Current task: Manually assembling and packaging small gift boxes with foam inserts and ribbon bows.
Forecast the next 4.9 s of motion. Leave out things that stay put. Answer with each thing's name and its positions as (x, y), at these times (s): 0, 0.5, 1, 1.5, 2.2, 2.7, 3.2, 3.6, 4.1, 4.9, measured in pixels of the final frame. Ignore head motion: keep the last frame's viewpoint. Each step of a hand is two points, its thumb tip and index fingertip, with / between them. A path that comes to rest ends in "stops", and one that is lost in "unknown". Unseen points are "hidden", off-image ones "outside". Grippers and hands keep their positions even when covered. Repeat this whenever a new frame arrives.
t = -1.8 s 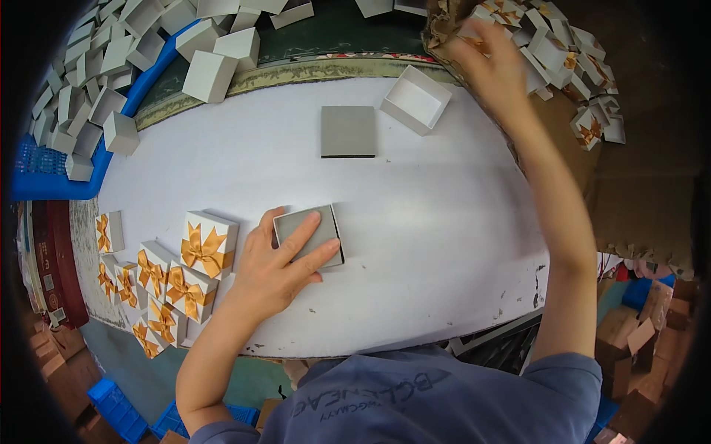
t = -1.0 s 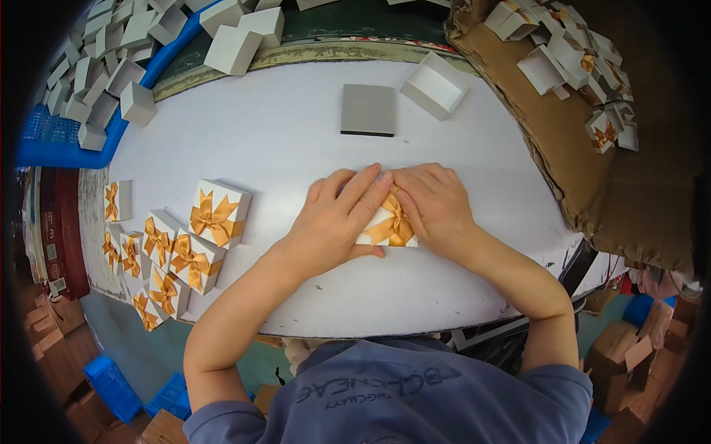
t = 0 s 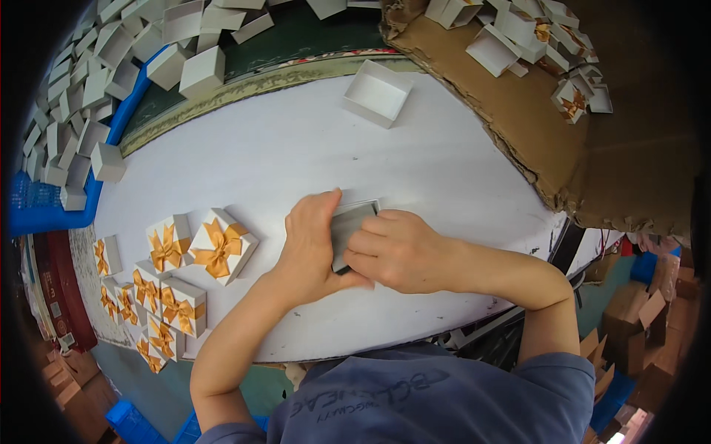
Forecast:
white box base: (223, 249) (223, 249) (223, 249) (204, 238) (191, 236) stops
white lid with gold bow: (221, 245) (221, 245) (221, 245) (197, 232) (184, 232) stops
grey foam insert: (354, 233) (321, 226) hidden hidden hidden hidden hidden hidden hidden hidden
white box base: (355, 235) (327, 227) (369, 238) (280, 262) (180, 287) stops
white lid with gold bow: hidden (429, 106) (371, 230) (283, 255) (174, 286) stops
white box base: (377, 93) (377, 93) (377, 93) (324, 128) (271, 201) stops
white box base: hidden hidden hidden hidden hidden (243, 6) (296, 78) (366, 257) (335, 268) (302, 306)
grey foam insert: hidden hidden hidden hidden hidden hidden (354, 53) (372, 255) (336, 267) (301, 306)
stack of grey and black foam inserts: hidden hidden hidden outside outside (347, 69) (358, 71) (268, 108) stops
bunch of white lids with gold bows: (533, 39) (533, 39) (533, 39) (533, 39) (533, 39) (533, 39) (533, 39) (533, 39) (533, 39) (482, 40)
white gift box with gold bow: (169, 243) (169, 243) (169, 243) (129, 241) (134, 240) stops
left hand: (354, 260)/(336, 192) (331, 266)/(334, 224) (359, 262)/(365, 193) (221, 270)/(178, 220) unknown
right hand: (371, 265)/(358, 260) (464, 108)/(459, 90) (381, 261)/(353, 242) (348, 162)/(334, 111) outside (370, 97)/(336, 68) (383, 70)/(367, 52) (410, 282)/(388, 271) (574, 86)/(599, 101) (551, 50)/(538, 45)

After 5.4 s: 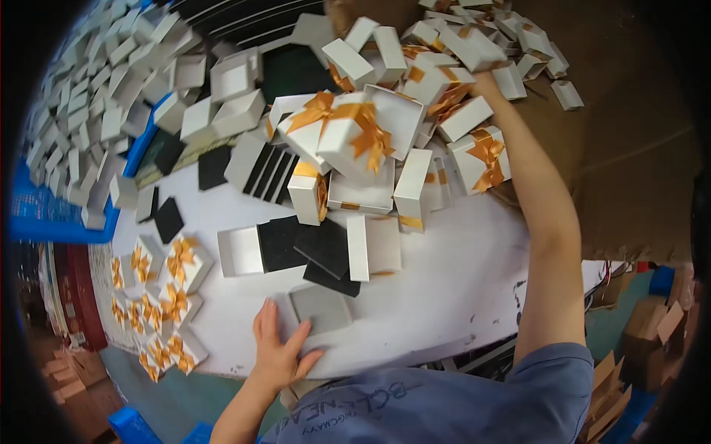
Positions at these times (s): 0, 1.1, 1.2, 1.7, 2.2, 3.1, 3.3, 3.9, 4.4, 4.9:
white box base: (241, 251) (241, 251) (241, 251) (241, 251) (241, 251) (218, 270) (238, 305) (234, 320) (226, 334) (160, 350)
white box base: (320, 310) (290, 337) (297, 334) (222, 334) (204, 349) hidden hidden hidden hidden hidden
white lid with gold bow: hidden (284, 335) (292, 333) (217, 333) (202, 350) hidden hidden hidden hidden hidden
bunch of white lids with gold bows: (389, 128) (375, 150) stops
grey and black foam insert: (282, 243) (282, 243) (282, 243) (291, 228) (281, 294) (283, 238) (263, 276) (245, 312) hidden hidden
white lid with gold bow: hidden hidden hidden hidden hidden (285, 207) (285, 207) (254, 243) (229, 329) (158, 348)
white gift box with gold bow: (183, 354) (183, 354) (183, 354) (172, 376) hidden hidden hidden hidden hidden hidden
left hand: (322, 352)/(305, 322) (299, 359)/(241, 321) (303, 352)/(269, 315) (229, 358)/(191, 328) (204, 269)/(171, 237) (254, 289)/(216, 251) (276, 321)/(226, 272) (255, 342)/(251, 318) (260, 333)/(227, 297) (135, 257)/(111, 229)
right hand: (455, 51)/(454, 45) (295, 324)/(271, 302) (299, 330)/(273, 309) (304, 250)/(281, 217) (299, 310)/(270, 285) (300, 254)/(286, 247) (293, 295)/(289, 295) (301, 224)/(279, 218) (242, 304)/(235, 292) (192, 250)/(175, 224)

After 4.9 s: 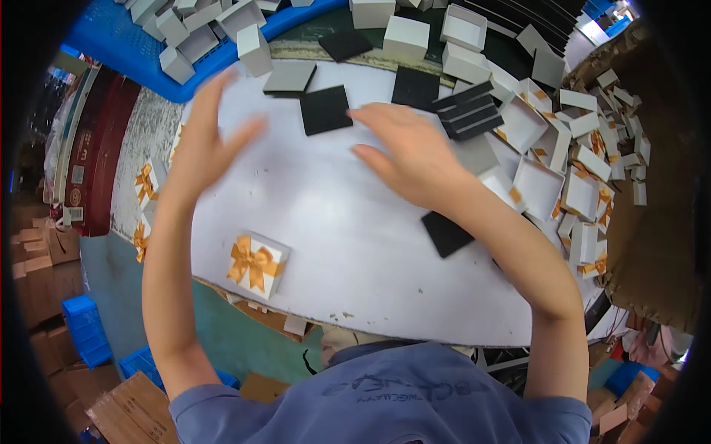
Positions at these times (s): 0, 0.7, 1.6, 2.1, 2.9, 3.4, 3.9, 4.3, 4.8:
white box base: (253, 50) (361, 256) (360, 271) (352, 264) hidden hidden hidden hidden hidden
grey and black foam insert: (325, 110) (387, 247) (360, 277) hidden hidden hidden hidden hidden hidden
white lid with gold bow: (502, 191) (502, 191) (352, 229) (353, 255) hidden hidden hidden hidden hidden
white gift box with gold bow: (193, 143) (193, 143) (193, 143) (193, 143) (193, 143) (190, 138) (173, 257) hidden hidden
left hand: (258, 125)/(231, 74) (368, 283)/(359, 255) (361, 292)/(312, 224) (351, 283)/(338, 215) (234, 292)/(193, 258) (207, 164)/(182, 121) (191, 260)/(154, 251) (276, 300)/(253, 298) (301, 316)/(289, 314)
right hand: (362, 155)/(355, 116) (401, 280)/(392, 271) (377, 204)/(368, 203) (361, 287)/(355, 224) (450, 223)/(452, 189) (455, 221)/(450, 194) (459, 207)/(453, 184) (462, 203)/(453, 182) (463, 198)/(455, 179)

